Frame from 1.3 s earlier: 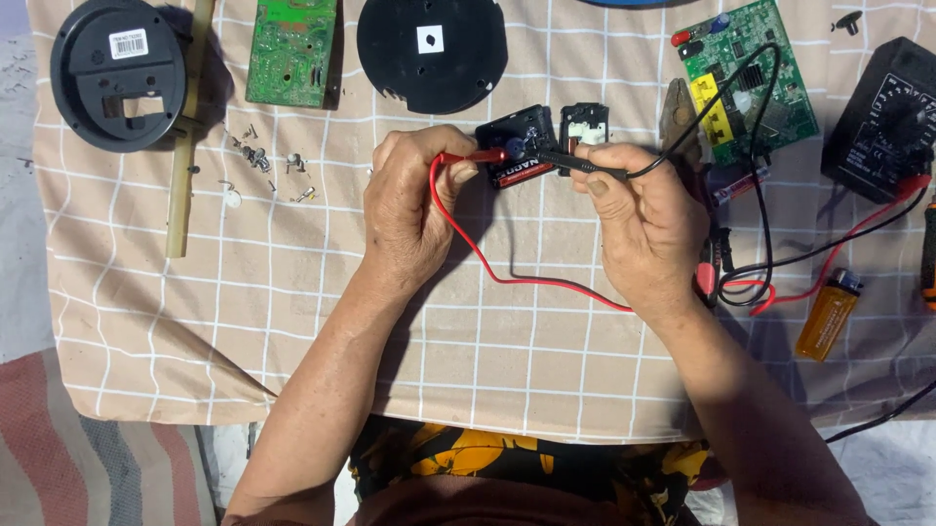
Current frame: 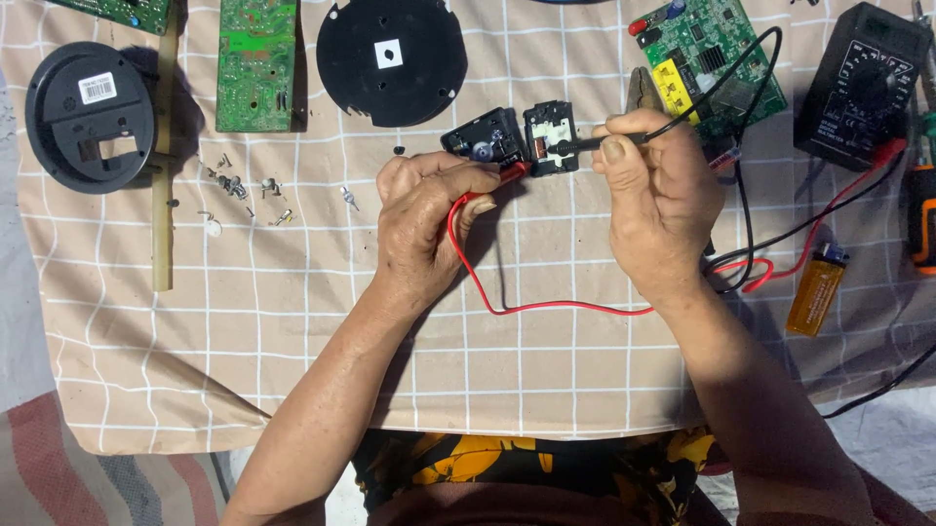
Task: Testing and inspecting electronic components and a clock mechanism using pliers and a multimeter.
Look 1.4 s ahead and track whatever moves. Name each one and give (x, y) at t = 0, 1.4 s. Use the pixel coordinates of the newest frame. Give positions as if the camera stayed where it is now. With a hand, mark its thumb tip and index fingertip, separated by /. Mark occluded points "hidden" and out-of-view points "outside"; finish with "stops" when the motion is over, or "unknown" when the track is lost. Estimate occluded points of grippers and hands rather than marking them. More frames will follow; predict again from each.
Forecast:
red multimeter probe: (505, 177) (461, 164)
black multimeter probe: (603, 142) (545, 160)
left hand: (498, 196)/(501, 179) (457, 182)/(451, 167)
right hand: (616, 136)/(614, 125) (563, 170)/(559, 150)

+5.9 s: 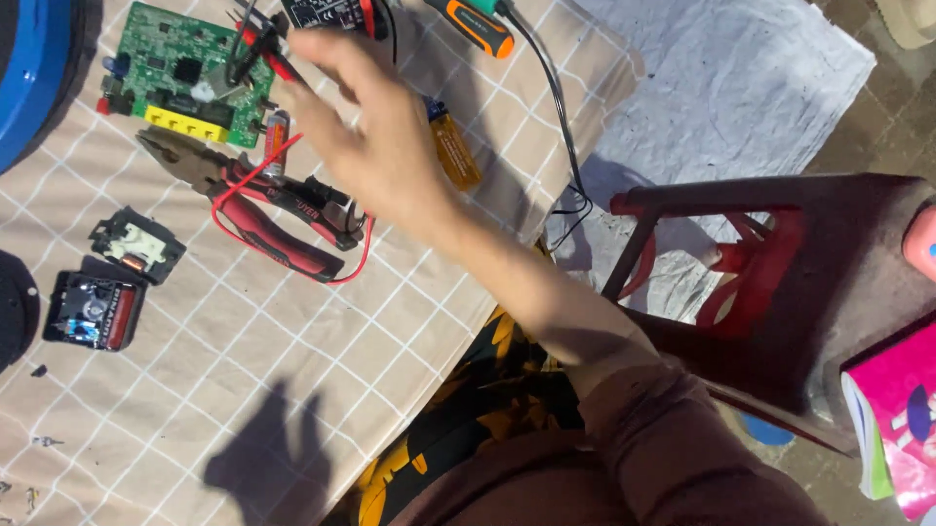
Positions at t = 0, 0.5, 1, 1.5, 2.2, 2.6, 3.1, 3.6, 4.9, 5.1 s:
black clock movement with battery: (94, 308) (94, 308) (94, 308) (94, 308) outside outside outside outside outside outside
small black and white coil module: (139, 244) (139, 244) (139, 244) (139, 244) (135, 256) (122, 270) (106, 258) (61, 262) stops
round clock dial with black back: (9, 310) (9, 310) (9, 310) (9, 310) (9, 310) (9, 310) (9, 310) (9, 310) outside outside
right hand: (283, 107)/(288, 52) outside/(211, 521) (124, 485)/(83, 478) (55, 278)/(25, 264) (148, 291)/(83, 253) (138, 292)/(66, 273) (103, 280)/(52, 256) outside outside outside

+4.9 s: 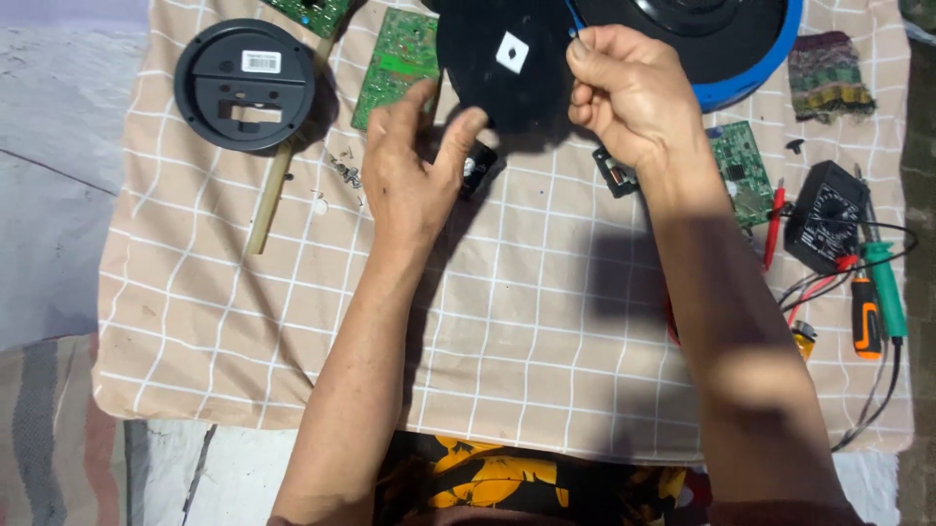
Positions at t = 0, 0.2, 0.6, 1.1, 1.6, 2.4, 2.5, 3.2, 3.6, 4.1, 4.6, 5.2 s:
round clock dial with black back: (510, 54) (480, 96) (460, 70) (476, 71) (499, 112) (551, 112) (552, 117) (489, 131) (512, 148) (522, 151) (527, 154) (538, 159)
tiny black pin: hidden hidden hidden hidden hidden hidden hidden hidden (560, 185) (548, 188) (550, 183) (541, 186)
left hand: (479, 121)/(433, 83) (435, 93)/(449, 94) (435, 97)/(435, 74) (460, 113)/(450, 90) (500, 150)/(496, 146) (573, 192)/(517, 84) (574, 200)/(511, 80) (436, 143)/(518, 124) (437, 142)/(524, 115) (454, 147)/(540, 139) (465, 154)/(536, 125) (481, 169)/(553, 150)
right hand: (565, 48)/(574, 52) (545, 60)/(550, 61) (570, 123)/(547, 118) (582, 86)/(575, 88) (577, 106)/(561, 107) (604, 114)/(603, 106) (602, 118)/(602, 113) (574, 173)/(558, 156) (563, 193)/(554, 173) (556, 195)/(543, 176) (554, 190)/(548, 168) (547, 199)/(574, 174)

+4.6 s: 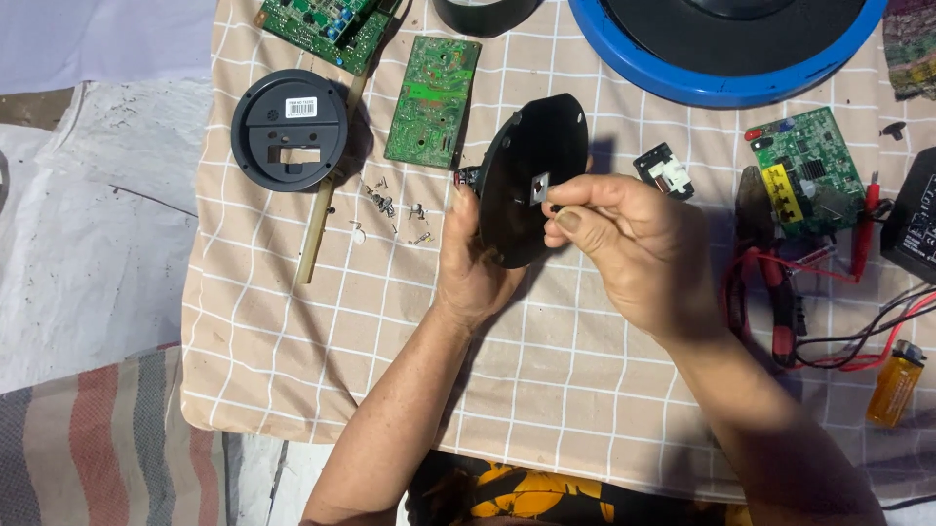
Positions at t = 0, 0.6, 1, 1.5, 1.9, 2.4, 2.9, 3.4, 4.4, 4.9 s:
round clock dial with black back: (532, 178) (543, 183) (543, 183) (543, 185) (541, 185) (542, 186) (541, 184) (459, 133) (558, 156) (558, 156)
tiny black pin: (556, 209) (542, 214) (541, 214) (540, 214) (541, 213) (538, 212) (544, 212) (648, 154) (696, 195) (621, 181)
left hand: (464, 186)/(540, 149) (483, 199)/(558, 174) (487, 199)/(557, 173) (485, 197)/(559, 172) (487, 202)/(552, 176) (487, 198)/(550, 173) (503, 207)/(555, 168) (457, 184)/(437, 98) (531, 180)/(468, 126) (493, 199)/(464, 142)
right hand: (559, 216)/(553, 192) (552, 226)/(577, 200) (549, 226)/(573, 203) (549, 225)/(569, 200) (552, 221)/(569, 198) (546, 219)/(561, 208) (553, 223)/(570, 200) (663, 159)/(661, 147) (712, 194)/(717, 192) (633, 188)/(631, 174)

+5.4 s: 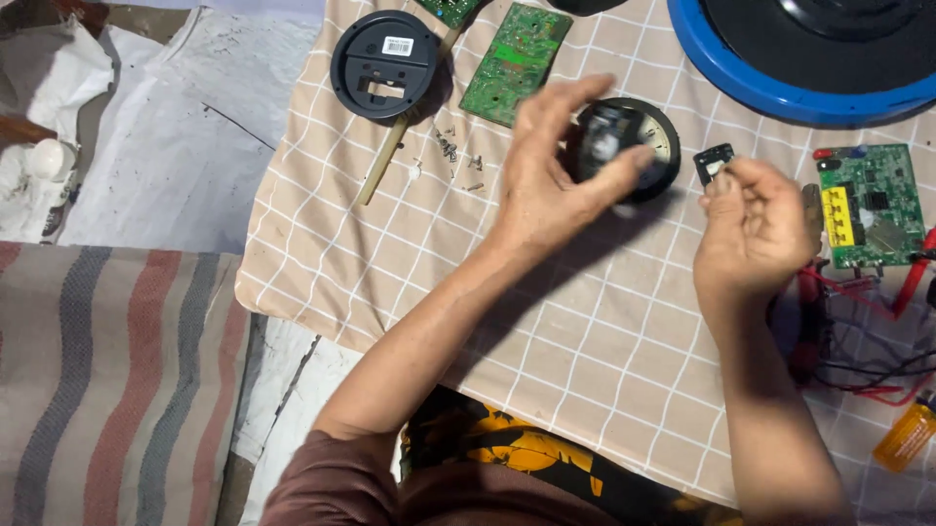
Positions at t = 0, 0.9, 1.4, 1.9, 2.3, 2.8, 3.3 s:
black clock movement with battery: (607, 143) (663, 153) (691, 152) (698, 151) (667, 161) (658, 161) (643, 151)
tiny black pin: (724, 168) (664, 192) (678, 190) (687, 192) (695, 193) (696, 188) hidden
left hand: (636, 156)/(608, 88) (598, 137)/(642, 131) (608, 147)/(628, 146) (622, 152)/(646, 132) (589, 129)/(665, 135) (579, 124)/(660, 136) (564, 113)/(643, 121)
right hand: (725, 178)/(737, 165) (670, 193)/(675, 183) (688, 191)/(692, 182) (663, 205)/(667, 194) (706, 193)/(708, 181) (706, 191)/(711, 180) (621, 220)/(620, 208)

